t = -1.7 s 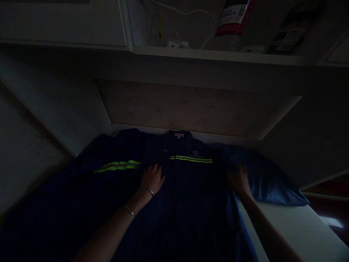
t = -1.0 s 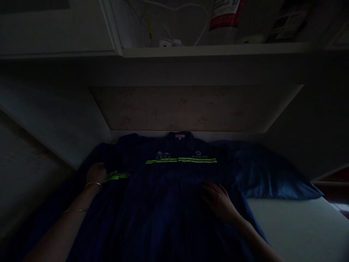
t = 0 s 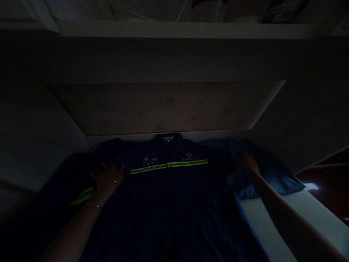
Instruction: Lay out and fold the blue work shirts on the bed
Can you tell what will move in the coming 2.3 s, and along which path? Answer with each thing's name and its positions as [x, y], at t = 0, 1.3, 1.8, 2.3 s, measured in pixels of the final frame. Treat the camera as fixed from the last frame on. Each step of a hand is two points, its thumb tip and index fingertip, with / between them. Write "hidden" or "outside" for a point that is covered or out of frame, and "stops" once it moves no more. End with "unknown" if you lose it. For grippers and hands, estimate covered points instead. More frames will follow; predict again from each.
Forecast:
blue work shirt with narrow reflective stripe and two chest logos: [170, 205] [171, 215] [172, 213] [175, 207]
left hand: [123, 164]/[109, 163] [106, 179]/[101, 183] [126, 155]/[128, 156] [143, 175]/[140, 166]
right hand: [234, 152]/[234, 151] [230, 160]/[234, 160] unknown

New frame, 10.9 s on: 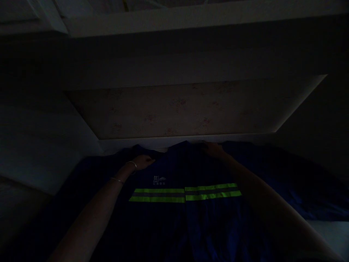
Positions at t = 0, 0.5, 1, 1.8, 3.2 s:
blue work shirt with wide reflective stripe and one chest logo: [187, 222] [184, 218] [182, 217] [182, 228] [180, 232]
left hand: [156, 159]/[153, 164] [151, 158]/[144, 162] [152, 159]/[147, 153] [104, 180]/[95, 180] [92, 202]/[90, 200]
right hand: [202, 148]/[202, 143] [206, 141]/[207, 141] [187, 171]/[185, 161] [181, 202]/[179, 189] [184, 203]/[180, 189]

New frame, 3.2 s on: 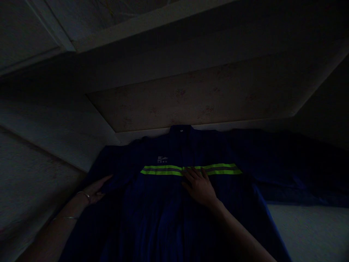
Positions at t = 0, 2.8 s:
left hand: [113, 179]/[111, 177] [162, 163]/[160, 157]

